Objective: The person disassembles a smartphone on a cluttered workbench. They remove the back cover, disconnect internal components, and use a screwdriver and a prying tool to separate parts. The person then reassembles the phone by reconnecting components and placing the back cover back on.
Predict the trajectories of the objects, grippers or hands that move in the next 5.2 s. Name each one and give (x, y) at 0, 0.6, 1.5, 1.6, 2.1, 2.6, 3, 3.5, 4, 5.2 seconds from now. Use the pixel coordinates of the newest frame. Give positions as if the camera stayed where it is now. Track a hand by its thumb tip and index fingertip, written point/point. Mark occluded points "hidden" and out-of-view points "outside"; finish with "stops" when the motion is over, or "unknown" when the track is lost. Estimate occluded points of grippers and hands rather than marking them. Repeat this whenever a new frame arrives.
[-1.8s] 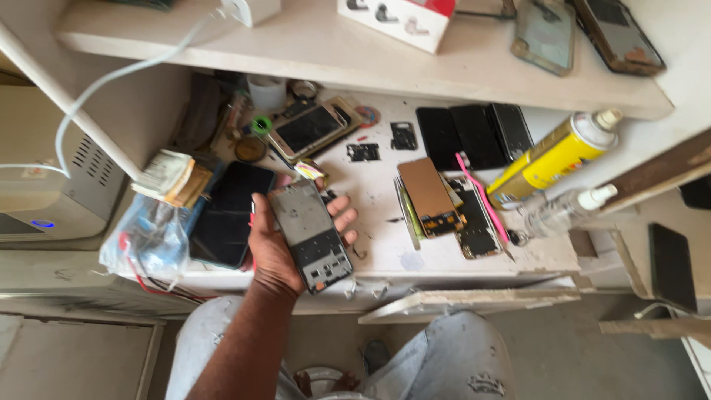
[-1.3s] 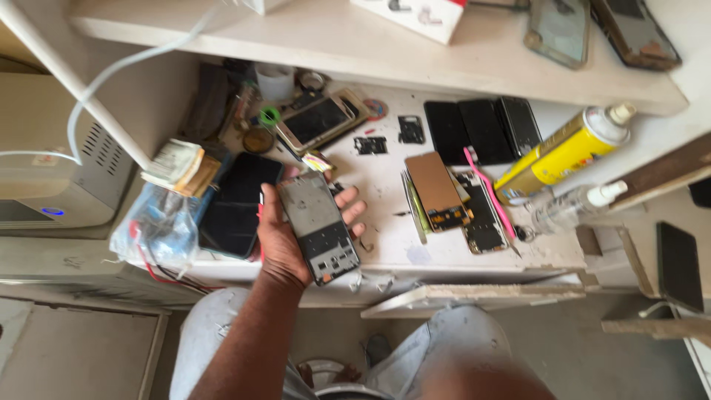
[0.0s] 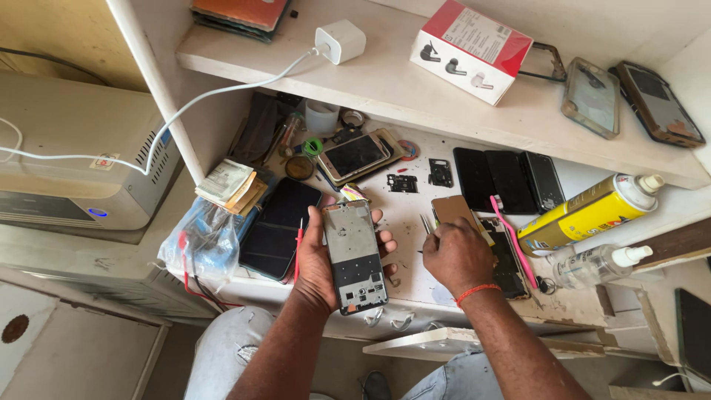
opened smartphone chassis: (354, 256) (356, 254) (368, 242) (367, 242) (361, 242) (359, 238) stops
metal tweezers: (427, 228) (463, 239) (443, 281) (445, 283) (432, 299) (423, 299) (451, 296) (453, 302) (441, 298) (432, 296)
left hand: (305, 205)/(378, 215) (307, 203)/(380, 213) (317, 201)/(381, 205) (316, 202)/(379, 203) (307, 204)/(371, 205) (366, 227)/(390, 224) (360, 221)/(378, 206) (372, 232)/(380, 208) stops
right hand: (432, 238)/(438, 241) (465, 237)/(472, 235) (421, 273)/(425, 265) (421, 273)/(424, 265) (407, 288)/(412, 275) (403, 278)/(407, 272) (445, 280)/(441, 262) (433, 286)/(434, 271) (420, 278)/(424, 268) (415, 275)/(420, 265)

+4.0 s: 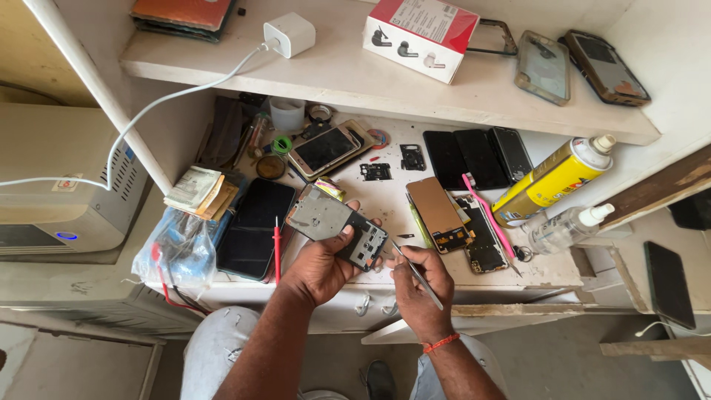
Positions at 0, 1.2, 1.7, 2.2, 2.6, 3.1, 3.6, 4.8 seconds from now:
opened smartphone chassis: (337, 227) (335, 227) (339, 228) (340, 228) (346, 232) (346, 233) (351, 239) (357, 242)
metal tweezers: (418, 276) (409, 275) (407, 280) (411, 281) (412, 282) (419, 284) (399, 260) (397, 244)
left hand: (349, 226)/(357, 205) (347, 225)/(354, 204) (352, 228)/(360, 208) (352, 228)/(359, 209) (358, 233)/(367, 218) (357, 233)/(366, 217) (365, 243)/(372, 228) (373, 251)/(376, 238)
right hand: (398, 261)/(401, 251) (392, 259)/(395, 249) (392, 261)/(397, 253) (393, 264)/(397, 253) (391, 262)/(394, 254) (393, 263)/(397, 253) (381, 250)/(385, 238) (378, 227)/(381, 221)

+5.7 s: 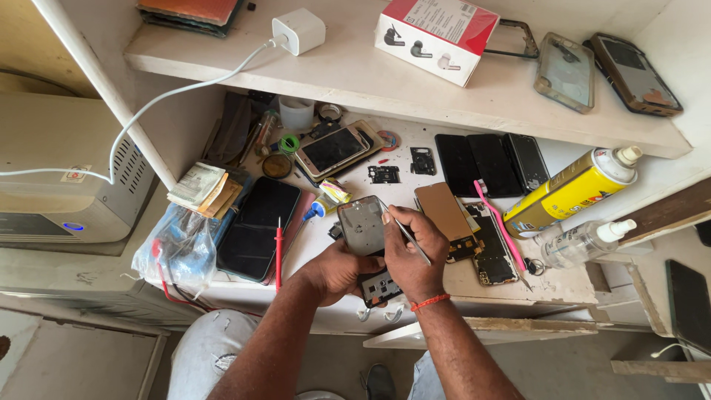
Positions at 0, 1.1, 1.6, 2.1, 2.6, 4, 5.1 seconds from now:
opened smartphone chassis: (370, 250) (368, 246) (369, 245) (370, 244) (391, 234) (384, 266) (377, 277)
metal tweezers: (407, 233) (472, 201) (467, 216) (461, 230) stops
left hand: (385, 263)/(389, 250) (382, 256)/(389, 232) (382, 253)/(390, 234) (388, 250)/(392, 239) (416, 251)/(366, 211) (364, 228)/(364, 245) (370, 243)/(365, 247)
right hand: (387, 218)/(390, 210) (456, 221)/(464, 243) (454, 225)/(475, 236) (357, 234)/(372, 215) (405, 209)/(389, 214) (395, 232)/(385, 236) (403, 225)/(387, 231)

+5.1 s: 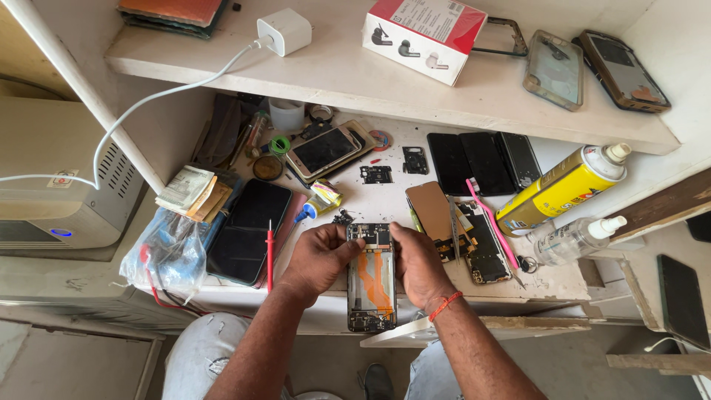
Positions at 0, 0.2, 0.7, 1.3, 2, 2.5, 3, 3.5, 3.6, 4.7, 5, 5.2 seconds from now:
left hand: (363, 244)/(358, 248) (364, 245)/(358, 249) (363, 245)/(360, 248) (366, 248)/(349, 256) (354, 268)/(362, 248) (350, 249)/(358, 244) (359, 248)/(355, 251) (360, 245)/(356, 250) (360, 244)/(355, 251) (354, 244)/(359, 239) stops
right hand: (396, 225)/(380, 231) (402, 224)/(379, 226) (401, 227)/(382, 223) (377, 231)/(377, 246) (376, 229)/(376, 247) (376, 229)/(374, 245) (381, 229)/(373, 241) (382, 237)/(377, 244) stops

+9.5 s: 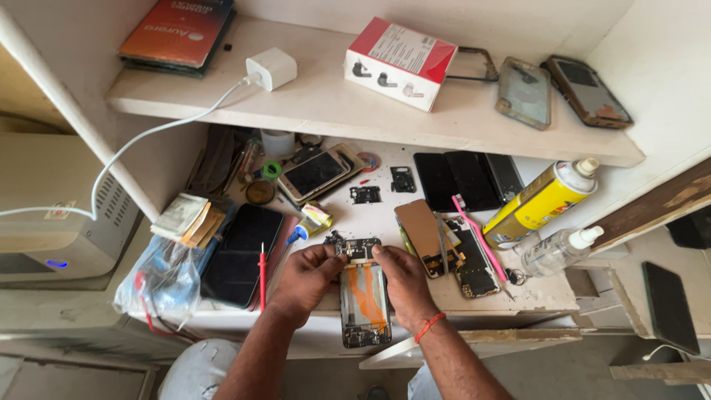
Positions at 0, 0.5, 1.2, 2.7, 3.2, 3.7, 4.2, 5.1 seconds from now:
opened smartphone chassis: (363, 292) (362, 292) (365, 290) (366, 299) (367, 303) (372, 303) stops
left hand: (345, 256)/(344, 266) (343, 256)/(347, 264) (342, 253)/(344, 266) (350, 264)/(349, 276) (358, 260)/(359, 269) (361, 261)/(362, 269) (363, 260)/(364, 270) (361, 267)/(366, 264)
right hand: (377, 249)/(370, 259) (378, 247)/(367, 256) (388, 228)/(386, 224) (378, 184)/(378, 184) (356, 246)/(355, 243) (359, 246)/(356, 247) (364, 246)/(358, 244) (364, 254)/(358, 248)

